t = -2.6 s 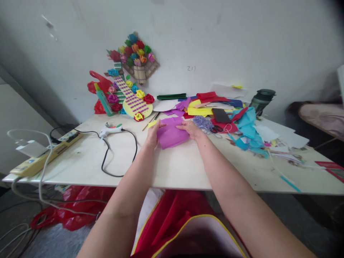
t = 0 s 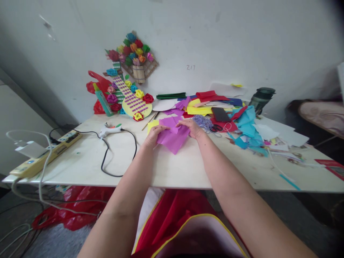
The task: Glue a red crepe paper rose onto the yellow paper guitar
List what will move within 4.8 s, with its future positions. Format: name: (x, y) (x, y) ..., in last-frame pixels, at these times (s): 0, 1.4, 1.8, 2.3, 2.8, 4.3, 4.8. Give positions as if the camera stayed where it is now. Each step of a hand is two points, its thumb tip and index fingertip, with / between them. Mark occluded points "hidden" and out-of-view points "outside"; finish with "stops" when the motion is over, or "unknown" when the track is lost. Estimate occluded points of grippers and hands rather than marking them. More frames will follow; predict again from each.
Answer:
left hand: (166, 129)/(168, 129) (171, 131)/(168, 134) (172, 133)/(169, 135) (173, 133)/(170, 135) (173, 134)/(171, 135) (170, 128)/(166, 135) (173, 133)/(168, 136)
right hand: (180, 124)/(178, 126) (174, 128)/(174, 126) (173, 132)/(171, 128) (172, 131)/(174, 131) (172, 132)/(173, 132) (177, 126)/(179, 128) (172, 129)/(173, 129)

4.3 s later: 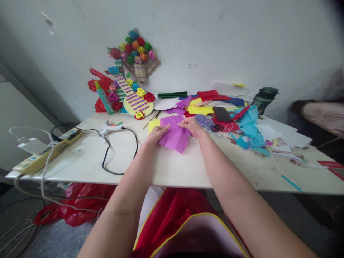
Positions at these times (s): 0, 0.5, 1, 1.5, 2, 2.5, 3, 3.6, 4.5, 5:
left hand: (171, 127)/(167, 134) (175, 132)/(169, 135) (169, 126)/(166, 130) (169, 127)/(165, 131) (166, 125)/(164, 128) (168, 125)/(164, 129) (169, 127)/(166, 129) (167, 125)/(165, 129) (166, 126)/(163, 130) (164, 126)/(161, 130)
right hand: (178, 125)/(180, 127) (174, 128)/(174, 128) (177, 129)/(174, 122) (177, 129)/(173, 120) (179, 129)/(173, 116) (177, 126)/(172, 118) (174, 124)/(172, 121) (173, 126)/(172, 124) (176, 129)/(172, 126) (176, 130)/(172, 127)

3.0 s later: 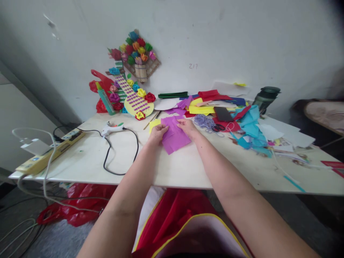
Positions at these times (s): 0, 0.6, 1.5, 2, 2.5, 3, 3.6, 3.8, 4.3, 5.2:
left hand: (170, 127)/(167, 130) (168, 126)/(166, 129) (166, 126)/(163, 130) (165, 127)/(161, 131) (165, 123)/(162, 130) stops
right hand: (175, 124)/(173, 121) (173, 126)/(173, 125) (176, 129)/(173, 127) (177, 130)/(172, 128) (178, 130)/(172, 128) (177, 130)/(172, 128) (178, 128)/(173, 129) (178, 122)/(174, 130) (173, 129)/(176, 131) (174, 124)/(178, 131)

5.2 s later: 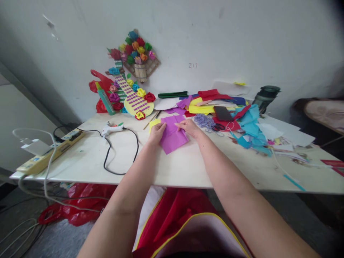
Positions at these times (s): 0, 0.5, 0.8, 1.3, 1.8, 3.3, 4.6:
left hand: (167, 124)/(164, 130) (168, 124)/(166, 131) (170, 125)/(169, 131) (172, 126)/(169, 131) (171, 127)/(167, 131) (175, 129)/(169, 132) (171, 125)/(168, 128)
right hand: (174, 124)/(178, 130) (175, 122)/(179, 126) (173, 124)/(181, 129) (171, 128)/(176, 131) (170, 132)/(177, 133) (170, 135)/(172, 133) (173, 126)/(175, 130)

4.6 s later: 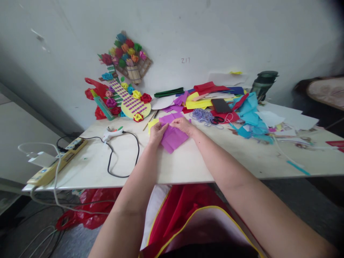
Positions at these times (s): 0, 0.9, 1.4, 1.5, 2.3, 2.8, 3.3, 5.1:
purple crepe paper sheet: (174, 138) (173, 138) (173, 138) (173, 136) (168, 128) (171, 127) (173, 131) (173, 131)
left hand: (169, 124)/(166, 127) (167, 124)/(164, 128) (167, 125)/(164, 129) (166, 124)/(163, 128) (158, 119)/(157, 125) (163, 121)/(161, 123) (165, 123)/(163, 128) (163, 122)/(162, 127)
right hand: (170, 125)/(174, 128) (169, 124)/(175, 128) (168, 125)/(173, 128) (169, 124)/(173, 127) (171, 117)/(173, 123) (172, 122)/(174, 121) (172, 125)/(176, 124) (170, 124)/(169, 124)

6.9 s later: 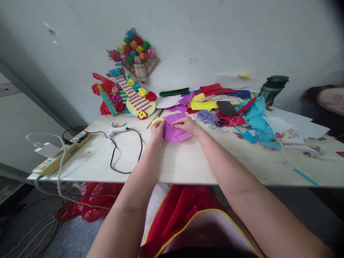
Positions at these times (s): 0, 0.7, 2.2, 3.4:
left hand: (165, 120)/(162, 127) (168, 121)/(166, 126) (174, 123)/(169, 129) (171, 121)/(166, 129)
right hand: (172, 127)/(170, 125) (172, 125)/(173, 126) (171, 130)/(180, 129) (172, 126)/(179, 129)

